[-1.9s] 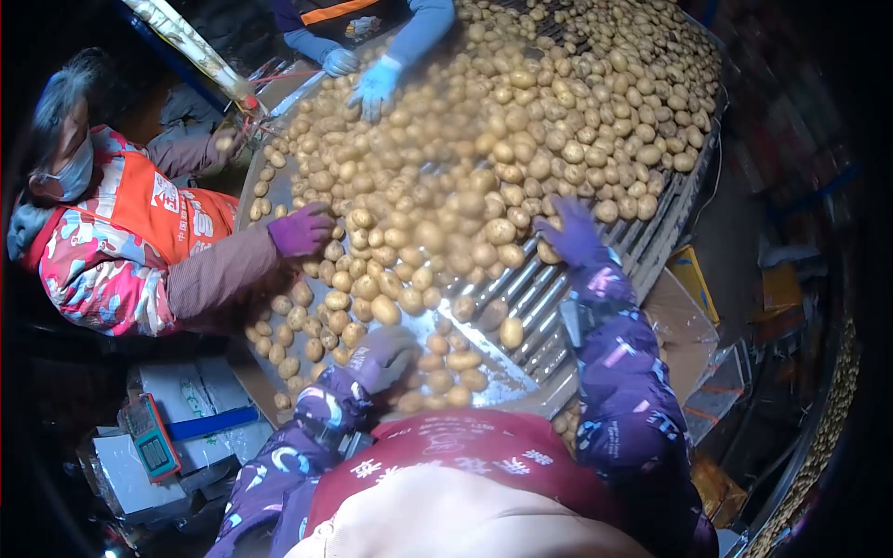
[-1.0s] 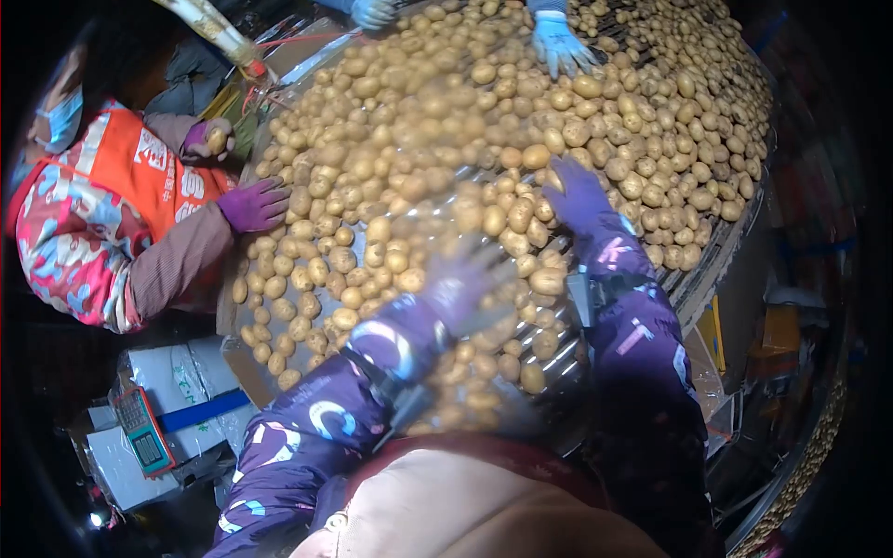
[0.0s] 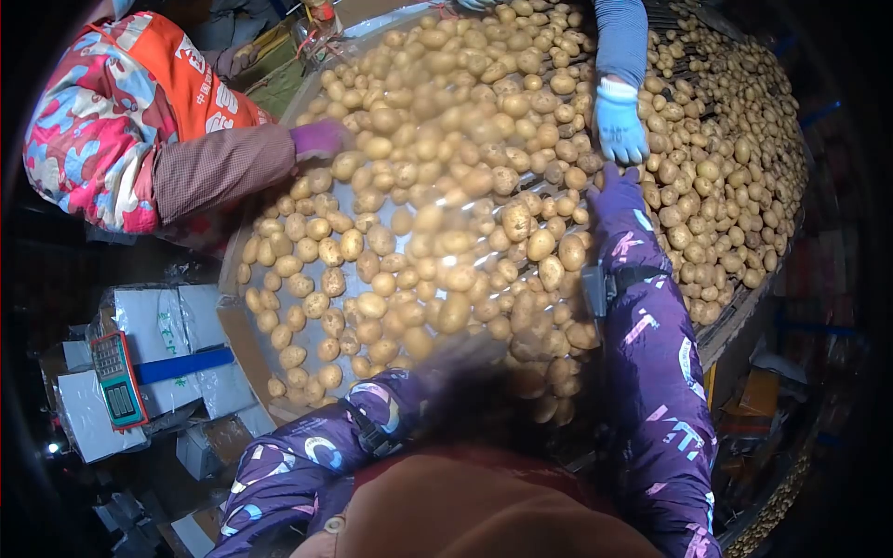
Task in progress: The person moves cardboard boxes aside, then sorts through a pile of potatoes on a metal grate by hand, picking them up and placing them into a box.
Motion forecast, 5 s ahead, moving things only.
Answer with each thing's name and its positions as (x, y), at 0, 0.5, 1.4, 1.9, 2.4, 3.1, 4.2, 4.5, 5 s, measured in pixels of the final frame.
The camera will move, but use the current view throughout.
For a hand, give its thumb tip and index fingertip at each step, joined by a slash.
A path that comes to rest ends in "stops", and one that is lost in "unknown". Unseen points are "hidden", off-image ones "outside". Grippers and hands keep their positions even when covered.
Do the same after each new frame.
round yellow potato: hidden (642, 268) (626, 300) (581, 336) (637, 464) (656, 449) hidden hidden hidden
oval yellow potato: hidden (589, 335) (589, 335) (579, 373) (615, 480) (668, 447) hidden hidden hidden
brown blemished potato: hidden hidden hidden hidden hidden hidden (538, 404) (549, 418) (604, 388)
smooth yellow potato: hidden hidden hidden hidden hidden hidden hidden (448, 335) (376, 375)
left hand: (488, 375)/(494, 368) (492, 384)/(503, 372) (484, 389)/(502, 375) (484, 397)/(503, 377) (485, 393)/(501, 371) (482, 391)/(501, 369) (469, 348)/(473, 315) (448, 341)/(457, 312) (384, 362)/(397, 350)
right hand: (588, 191)/(603, 164) (634, 265)/(636, 245) (620, 292)/(616, 260) (576, 348)/(577, 320) (619, 478)/(639, 442) (674, 466)/(677, 449) (535, 401)/(537, 380) (558, 415)/(554, 396) (594, 387)/(610, 377)

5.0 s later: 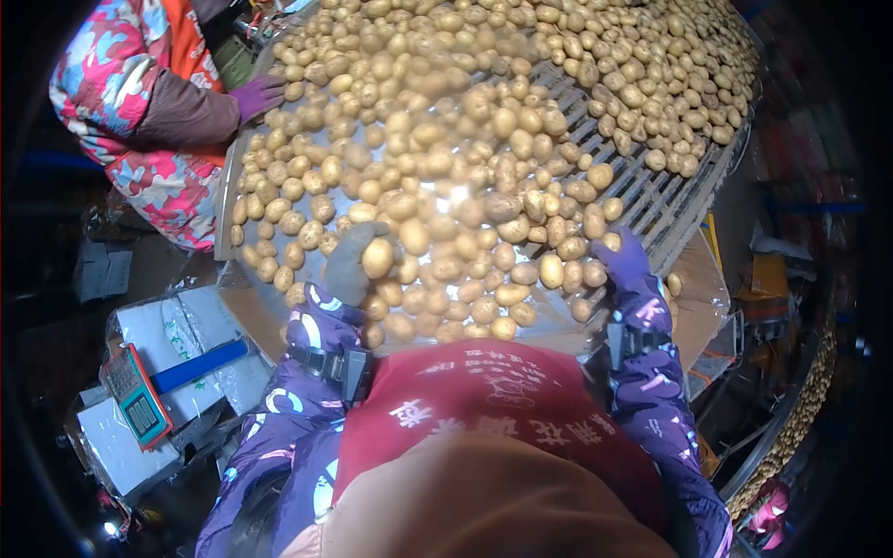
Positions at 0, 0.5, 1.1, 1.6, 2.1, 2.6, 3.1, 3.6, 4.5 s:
smooth yellow potato: (377, 257) (393, 266) (412, 276) (553, 280) hidden hidden hidden hidden hidden
oblong yellow potato: hidden hidden hidden hidden hidden (358, 266) (392, 244) (489, 267) hidden
left hand: (381, 233)/(393, 231) (453, 230)/(453, 203) (432, 264)/(446, 244) (512, 301)/(523, 268) (420, 251)/(426, 242) (366, 257)/(372, 239) (390, 244)/(390, 220) (510, 305)/(519, 272) (352, 315)/(348, 288)
right hand: (598, 240)/(611, 232) (596, 292)/(601, 264) (668, 319)/(665, 302) (563, 292)/(564, 256) (619, 265)/(629, 235) (458, 300)/(441, 285) (513, 255)/(495, 217) (503, 273)/(482, 243) (511, 266)/(496, 241)

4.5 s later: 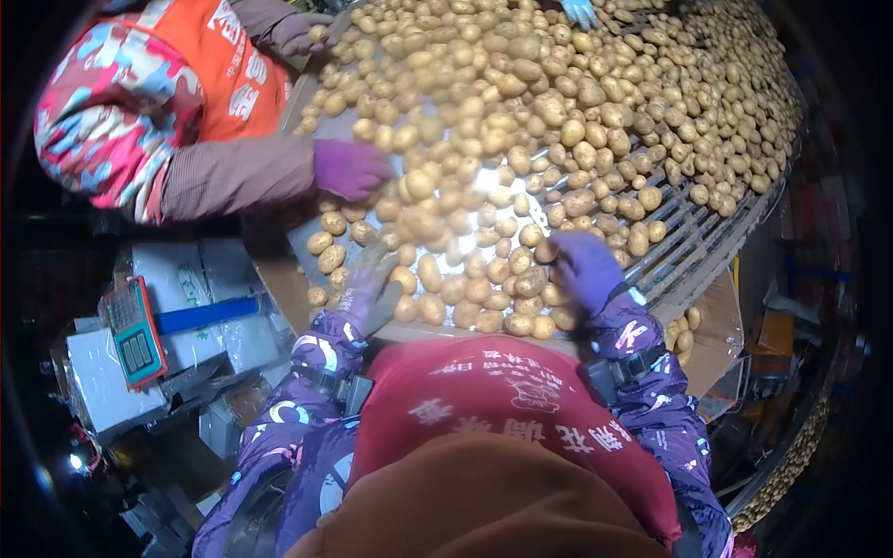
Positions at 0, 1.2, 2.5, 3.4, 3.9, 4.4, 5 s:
oblong yellow potato: hidden hidden (581, 290) (747, 351) hidden hidden hidden
few small potatoes: hidden hidden (690, 372) (720, 363) (699, 435) hidden hidden
left hand: (395, 285)/(398, 257) (408, 271)/(397, 263) (604, 273)/(605, 287) (668, 373)/(682, 348) (594, 307)/(615, 286) (594, 310)/(610, 296) (523, 285)/(535, 273)
right hand: (563, 264)/(553, 238) (508, 266)/(507, 249) (705, 359)/(694, 354) (738, 346)/(733, 327) (713, 434)/(713, 418) (593, 527)/(594, 531) (715, 401)/(730, 392)

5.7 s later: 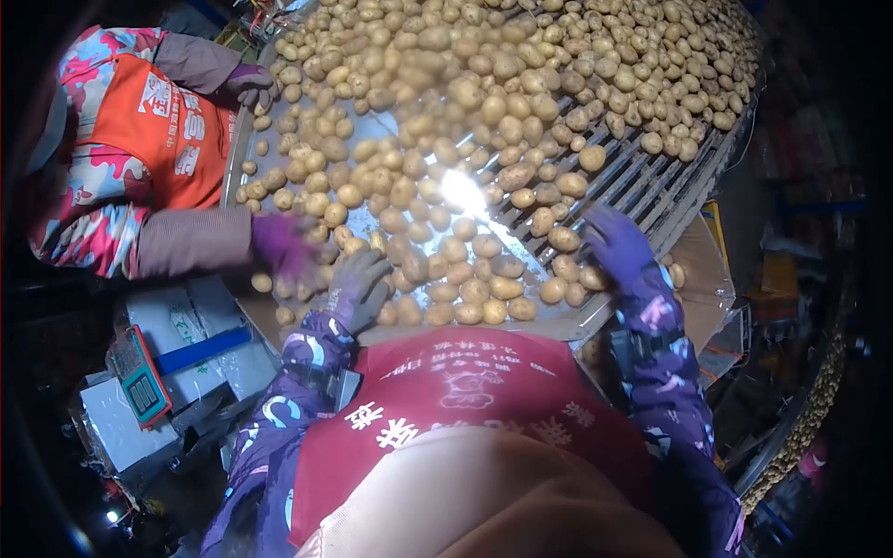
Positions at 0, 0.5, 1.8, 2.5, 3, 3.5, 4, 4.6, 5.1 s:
left hand: (382, 284)/(389, 266) (457, 251)/(468, 233) (507, 261)/(507, 220) (500, 248)/(496, 233) (491, 257)/(495, 236) (437, 231)/(437, 196) (452, 197)/(455, 170) (471, 193)/(482, 189) (467, 144)/(472, 131)
right hand: (587, 240)/(587, 222) (550, 224)/(551, 210) (503, 270)/(492, 234) (490, 277)/(484, 234) (500, 264)/(492, 254) (539, 212)/(527, 191) (540, 230)/(538, 222) (554, 169)/(554, 169) (572, 148)/(584, 139)

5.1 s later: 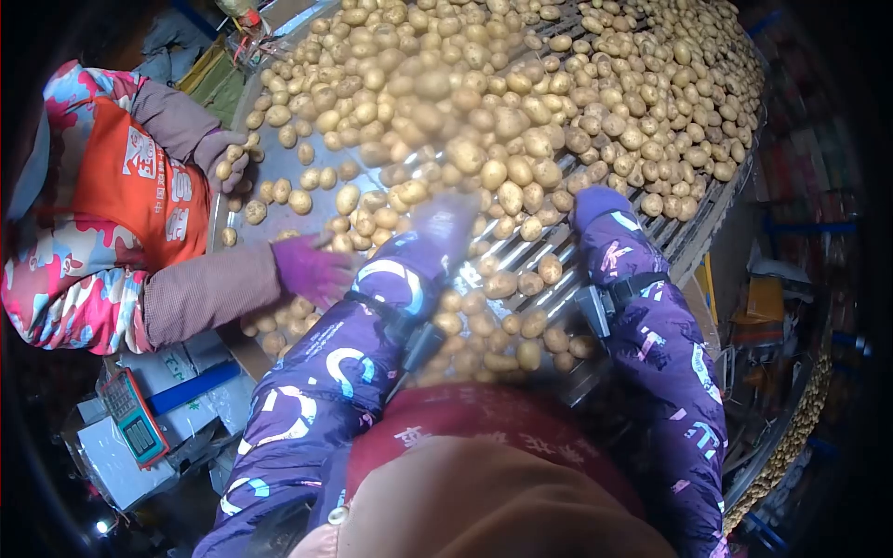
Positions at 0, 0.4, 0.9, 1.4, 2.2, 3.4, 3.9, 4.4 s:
handful of small potatoes: hidden hidden (427, 367) (373, 393) (394, 389) (368, 404) (374, 396) (370, 394)
left hand: (468, 220)/(474, 204) (451, 266)/(481, 266) (438, 374)/(458, 350) (369, 379)/(393, 367) (397, 381)/(410, 347) (367, 378)/(391, 390) (371, 374)/(394, 386) (362, 370)/(381, 382)
right hand: (574, 217)/(586, 205) (535, 265)/(542, 247) (519, 226)/(501, 196) (487, 237)/(486, 204) (433, 325)/(432, 293) (355, 306)/(352, 297) (451, 230)/(426, 200) (436, 242)/(425, 215)

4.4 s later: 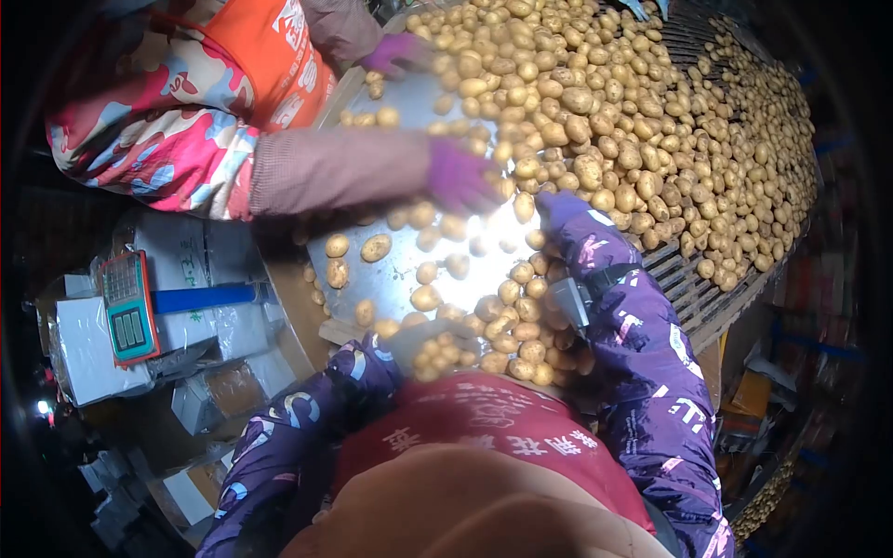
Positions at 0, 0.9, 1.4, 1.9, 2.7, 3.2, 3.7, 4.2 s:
handful of small potatoes: (442, 354) (444, 361) (435, 366) (443, 372) (449, 385) (444, 378) (434, 364) (448, 356)
left hand: (441, 328)/(458, 345) (430, 342)/(457, 348) (435, 340)/(451, 357) (442, 340)/(448, 355) (448, 366)/(470, 377) (439, 364)/(447, 362) (427, 327)/(441, 343) (438, 322)/(457, 339)
right hand: (549, 233)/(543, 206) (536, 366)/(529, 329) (471, 282)/(471, 236) (569, 277)/(577, 270) (592, 386)/(606, 350) (539, 368)/(558, 317) (632, 327)/(645, 305) (592, 343)/(604, 303)

